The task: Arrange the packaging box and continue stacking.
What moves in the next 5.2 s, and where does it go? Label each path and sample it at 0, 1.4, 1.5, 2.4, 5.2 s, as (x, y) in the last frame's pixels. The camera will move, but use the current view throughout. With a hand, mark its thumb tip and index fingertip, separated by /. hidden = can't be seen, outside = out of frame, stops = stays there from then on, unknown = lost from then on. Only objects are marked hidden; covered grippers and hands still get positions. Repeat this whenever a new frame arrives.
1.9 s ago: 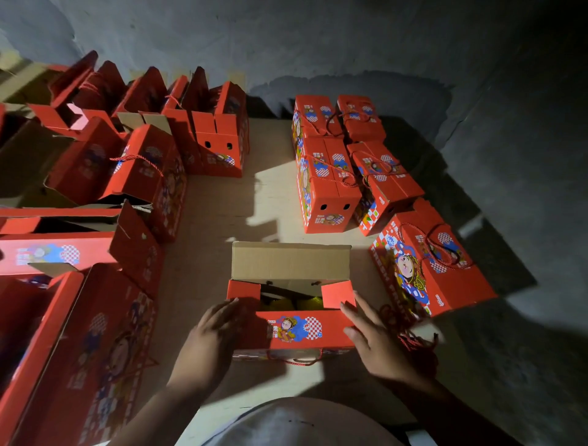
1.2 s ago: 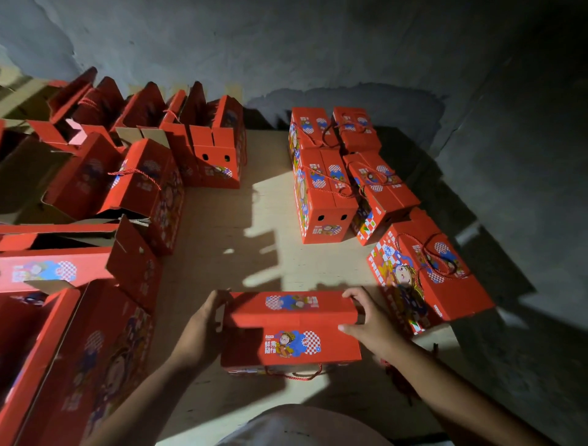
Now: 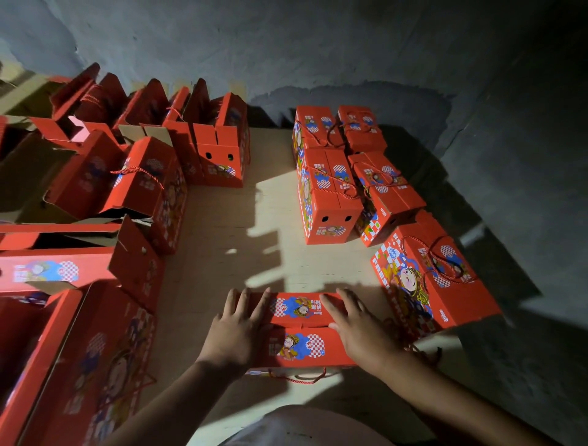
red printed gift box with rope handles: (296, 331) (292, 329) (292, 328) (307, 326) (366, 271)
left hand: (270, 323)/(265, 288) (262, 355)/(239, 307) (262, 354)/(236, 306) (266, 372)/(229, 310) unknown
right hand: (330, 324)/(324, 292) (326, 384)/(338, 317) (310, 376)/(322, 318) (307, 309)/(297, 287) unknown

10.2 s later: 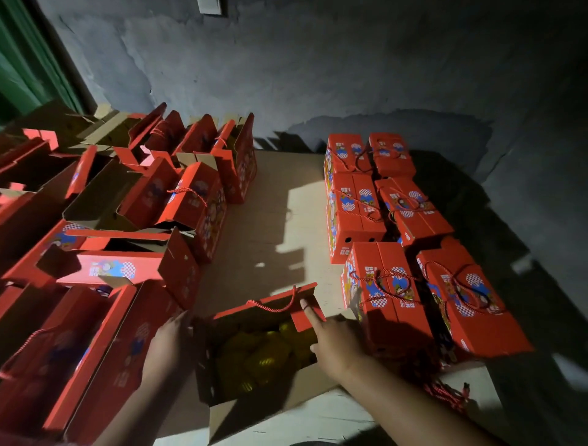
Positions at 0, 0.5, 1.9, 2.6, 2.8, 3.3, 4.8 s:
left hand: (196, 326)/(199, 331) (212, 303)/(205, 311) (226, 382)/(195, 317) (235, 407)/(223, 358) (234, 406)/(224, 344) (233, 405)/(227, 363) (232, 363)/(233, 334)
right hand: (311, 340)/(302, 298) (335, 319)/(328, 311) (327, 343)/(325, 320) (311, 374)/(312, 329) (315, 368)/(309, 325) (314, 364)/(311, 329) (306, 331)/(321, 293)

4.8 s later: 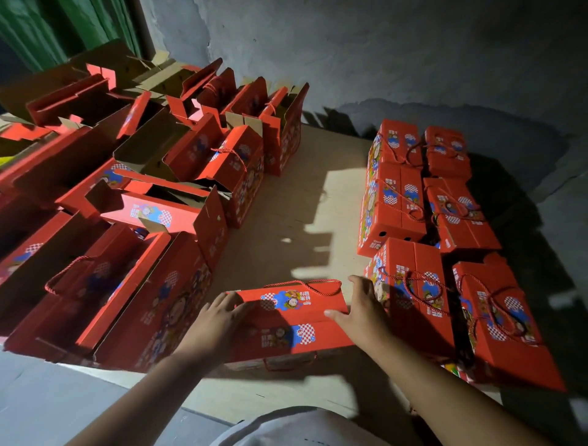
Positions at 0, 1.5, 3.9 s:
left hand: (250, 328)/(254, 301) (258, 331)/(244, 294) unknown
right hand: (325, 314)/(348, 281) (322, 365)/(329, 298) unknown

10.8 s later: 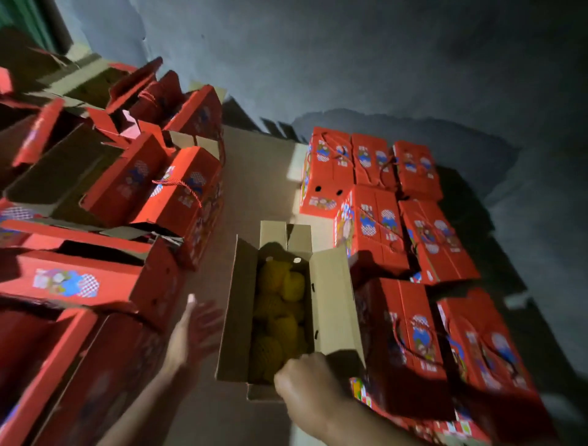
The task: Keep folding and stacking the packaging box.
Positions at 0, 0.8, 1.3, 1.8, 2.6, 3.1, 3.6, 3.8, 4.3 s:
red printed gift box with rope handles: (287, 313) (273, 400) (273, 394) (267, 402) (266, 415) (271, 414) (274, 405) (274, 401) (273, 399)
left hand: (196, 294)/(217, 300) outside unknown
right hand: (294, 381)/(292, 392) (367, 435)/(329, 415) (354, 445)/(355, 421) (333, 445)/(344, 405) (332, 436)/(331, 400) outside/(341, 419) (334, 437)/(352, 406) outside/(332, 413) outside/(333, 411)

